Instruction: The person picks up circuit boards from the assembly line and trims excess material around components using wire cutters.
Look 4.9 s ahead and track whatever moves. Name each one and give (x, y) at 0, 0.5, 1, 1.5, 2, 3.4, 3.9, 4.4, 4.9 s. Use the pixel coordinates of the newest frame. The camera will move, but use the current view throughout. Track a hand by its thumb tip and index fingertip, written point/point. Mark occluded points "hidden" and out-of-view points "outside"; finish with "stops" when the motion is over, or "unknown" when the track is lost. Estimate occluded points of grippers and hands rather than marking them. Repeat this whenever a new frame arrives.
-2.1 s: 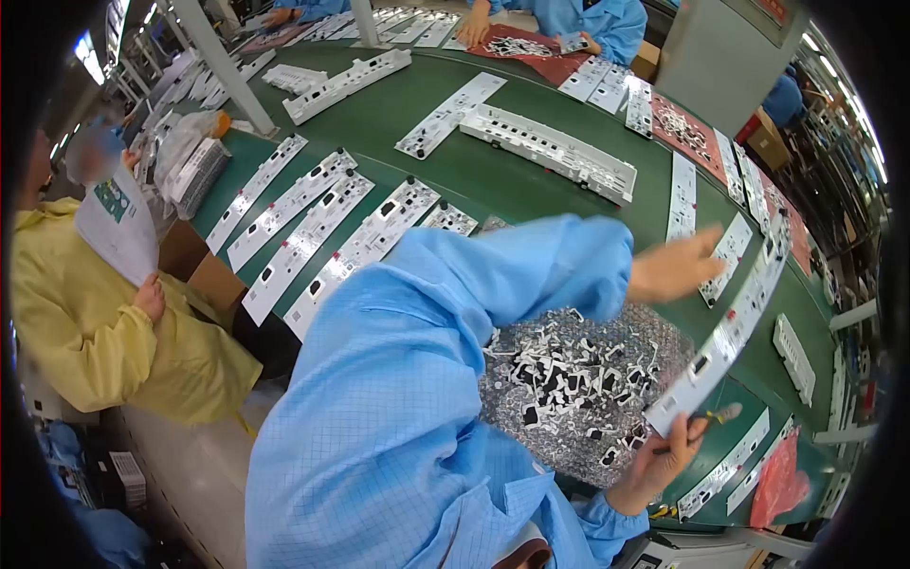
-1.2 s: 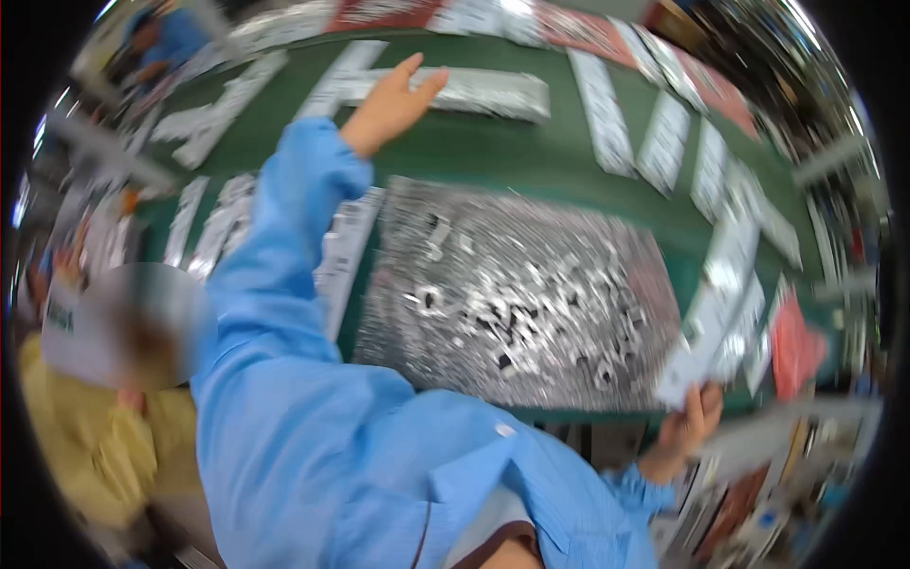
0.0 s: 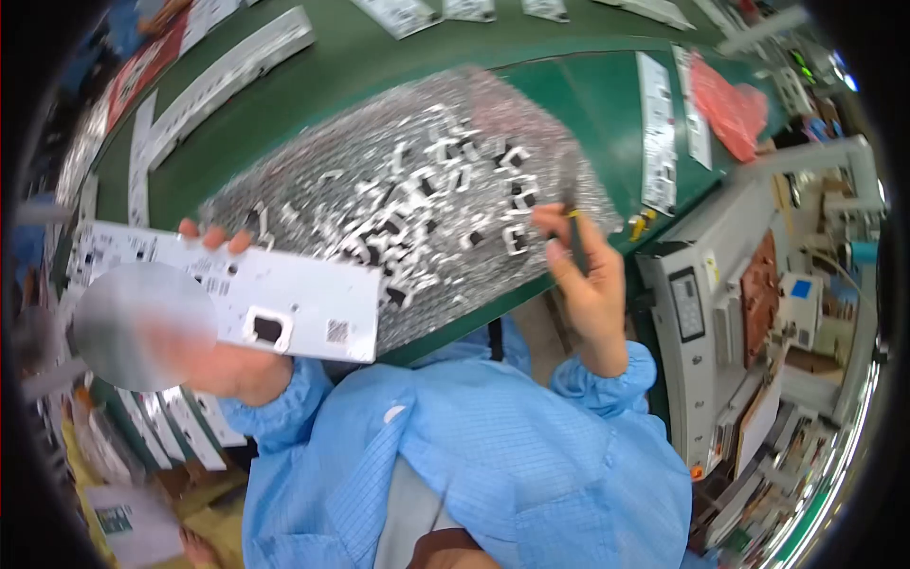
wire cutters with dark and yellow handles: (574, 225) (603, 203) (389, 322) (347, 316) (370, 299) (362, 351) (366, 355) (364, 353) (356, 349)
long white circuit board: (220, 292) (182, 331) (170, 377) (192, 403) (186, 435) (234, 408) stops
left hand: (151, 320)/(164, 231) (129, 383)/(121, 305) (164, 444)/(116, 346) (220, 443)/(146, 362) (185, 457)/(135, 404) (269, 400)/(203, 354) (267, 399)/(204, 349) (261, 403)/(205, 351) (250, 407)/(200, 350)
right hand: (550, 245)/(543, 216) (578, 223)/(573, 196) (427, 340)/(375, 314) (410, 352)/(354, 309) (420, 349)/(363, 328) (408, 389)/(373, 346) (402, 384)/(396, 362) (397, 384)/(390, 362) (380, 371)/(383, 356)

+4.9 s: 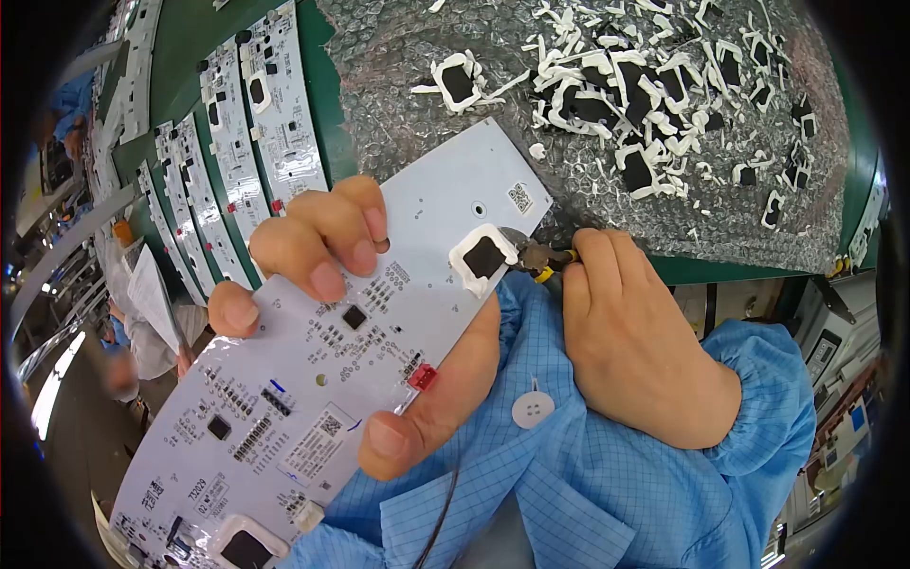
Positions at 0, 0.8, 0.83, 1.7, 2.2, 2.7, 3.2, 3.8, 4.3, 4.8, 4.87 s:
wire cutters with dark and yellow handles: (545, 260) (531, 271) (531, 272) (687, 311) (827, 291) (808, 313) (682, 316) (795, 94) (685, 104) (693, 119) (690, 126)
long white circuit board: (306, 373) (242, 407) (236, 408) (603, 149) (650, 206) (650, 250) (639, 223) (370, 292) (263, 242) (146, 270) (142, 273)
left hand: (380, 461)/(235, 319) (309, 509)/(164, 329) (303, 509)/(162, 326) outside/(646, 41) (621, 47)/(720, 104) (656, 74)/(730, 147) (621, 83)/(691, 139) (223, 242)/(449, 63) (184, 219)/(225, 92) (125, 281)/(110, 161) (119, 285)/(103, 164)
right hand: (574, 315)/(584, 290) (580, 327)/(577, 294) (581, 328)/(578, 295) (651, 364)/(703, 332) (701, 332)/(727, 330) (686, 335)/(722, 344) (635, 383)/(687, 373) (763, 117)/(784, 104) (688, 127)/(700, 105) (686, 140)/(706, 130) (687, 144)/(706, 135)

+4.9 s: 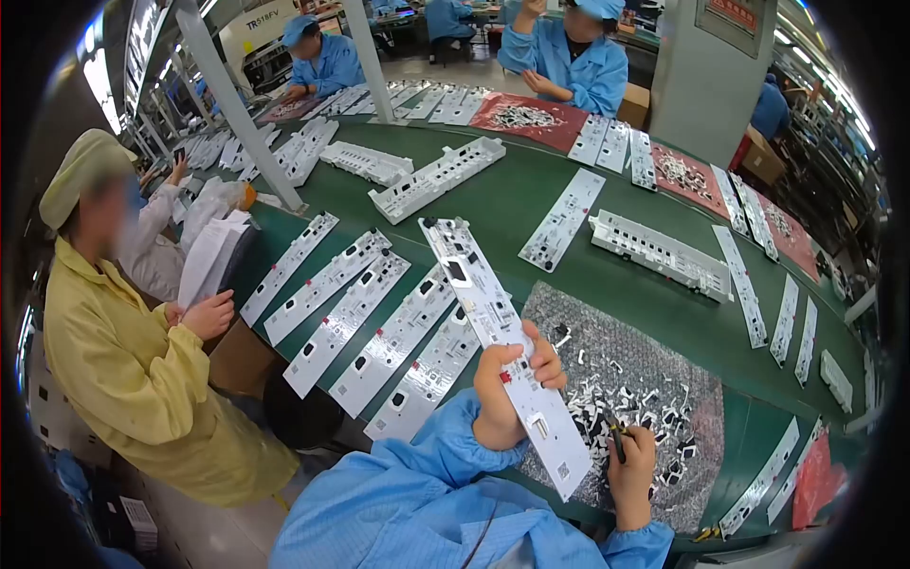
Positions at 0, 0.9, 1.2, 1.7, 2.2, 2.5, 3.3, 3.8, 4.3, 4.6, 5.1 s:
wire cutters with dark and yellow handles: (616, 437) (558, 457) (546, 462) (535, 474) (536, 476) (542, 473) (535, 474) (534, 474) (554, 472) (600, 472) (596, 474)
long white circuit board: (509, 353) (533, 442) (539, 445) (529, 451) (533, 438) (535, 447) (536, 448) (538, 460) (534, 413) (575, 387) (587, 398)
left hand: (510, 347)/(534, 329) (552, 485)/(527, 416) (565, 489)/(539, 425) (556, 501)/(534, 436) (553, 491)/(542, 415) (558, 497)/(542, 427) (558, 499)/(547, 431) (562, 499)/(547, 438) (537, 454)/(553, 381) (554, 376)/(600, 367) (586, 366)/(615, 370)
right hand: (612, 445)/(621, 440) (576, 502)/(570, 456) (561, 496)/(561, 458) (550, 504)/(559, 483) (550, 512)/(556, 492) (556, 515)/(561, 489) (541, 503)/(556, 496) (540, 506)/(548, 498) (570, 520)/(565, 512) (606, 507)/(607, 484) (602, 492)/(610, 477)

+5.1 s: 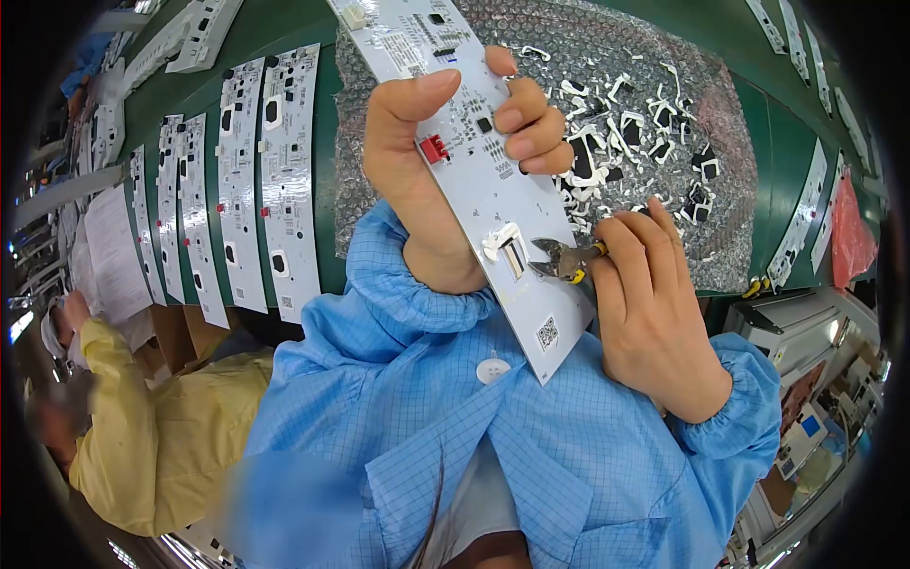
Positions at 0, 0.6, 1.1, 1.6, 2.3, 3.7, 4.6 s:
wire cutters with dark and yellow handles: (576, 262) (577, 277) (577, 287) (580, 282) (582, 269) (641, 157) (666, 180)
long white circuit board: (466, 142) (494, 157) (494, 157) (523, 166) (556, 159) (496, 36) (516, 46)
left hand: (420, 75)/(507, 55) (468, 80)/(525, 90) (465, 93)/(526, 86) (509, 92)/(572, 101) (548, 86)/(610, 115) (476, 56)/outside (410, 32)/outside
right hand: (598, 293)/(603, 261) (598, 311)/(606, 279) (605, 320)/(616, 308) (606, 311)/(615, 298) (612, 294)/(622, 270) (595, 228)/(638, 217) (685, 213)/(674, 164)

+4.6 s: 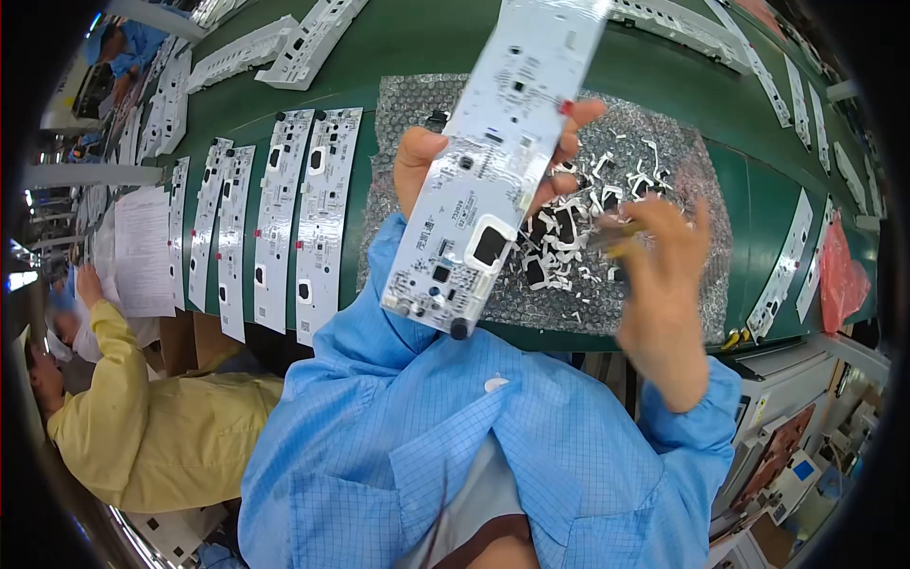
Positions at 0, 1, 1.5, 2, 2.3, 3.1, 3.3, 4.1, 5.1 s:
wire cutters with dark and yellow handles: (620, 239) (552, 262) (557, 256) (556, 247) (555, 206) (554, 274) (612, 329) (575, 200) (530, 251)
long white circuit board: (505, 142) (490, 188) (502, 194) (490, 172) (414, 120) (390, 130) (341, 152) (329, 173) (455, 208)
left hand: (436, 132)/(565, 95) (460, 155)/(555, 124) (482, 159)/(572, 136) (461, 170)/(528, 87) (478, 268)/(462, 48) (404, 172)/(396, 34) (320, 155)/(315, 56) (301, 207)/(302, 57) (444, 165)/(528, 114)
right hand: (638, 265)/(625, 226) (588, 293)/(590, 274) (585, 280)/(593, 257) (585, 282)/(577, 255) (515, 248)/(525, 193) (518, 266)/(515, 259) (558, 286)/(573, 280) (562, 219)/(577, 200) (569, 262)/(569, 239)

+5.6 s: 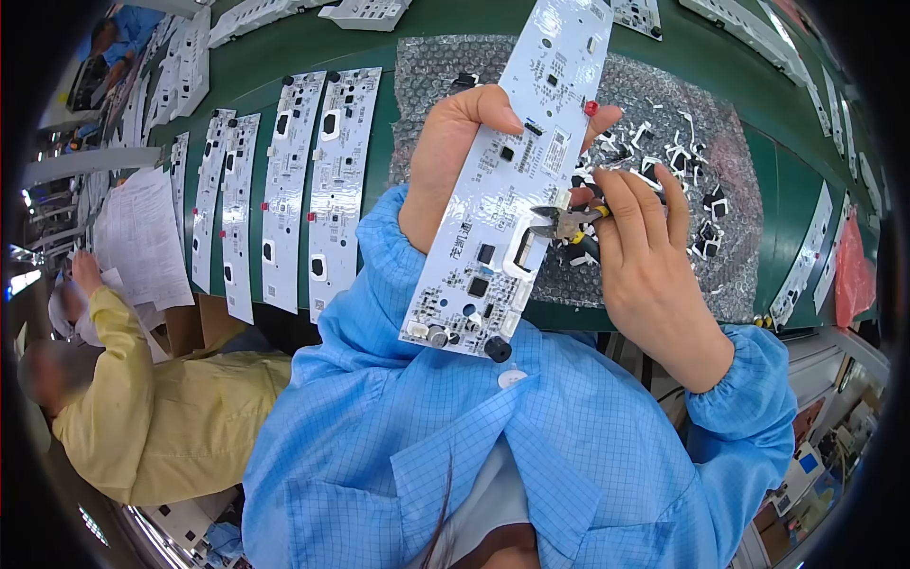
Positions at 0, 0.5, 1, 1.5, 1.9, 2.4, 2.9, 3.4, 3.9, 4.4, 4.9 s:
wire cutters with dark and yellow handles: (577, 225) (578, 230) (628, 196) (584, 196) (603, 163) (608, 177) (664, 237) (623, 158) (632, 182) (562, 250) (564, 266)
long white circuit board: (519, 168) (530, 170) (522, 139) (506, 125) (501, 117) (517, 112) (471, 114) (400, 125) (346, 140) (458, 163) (482, 168)
left hand: (514, 118)/(594, 89) (529, 121)/(604, 100) (505, 129)/(567, 36) (498, 135)/(503, 11) (497, 143)/(489, 11) (522, 145)/(509, 6) (447, 114)/(442, 0) (347, 140)/(358, 4) (307, 177)/(305, 7) (419, 118)/(529, 46) (451, 118)/(562, 61)
right hand: (611, 247)/(615, 219) (604, 257)/(612, 243) (626, 238)/(622, 200) (556, 222)/(557, 180) (554, 215)/(567, 199) (584, 209)/(583, 210) (606, 240)/(605, 255) (601, 193)/(613, 192) (623, 200)/(616, 174) (593, 251)/(589, 237) (615, 270)/(617, 258)

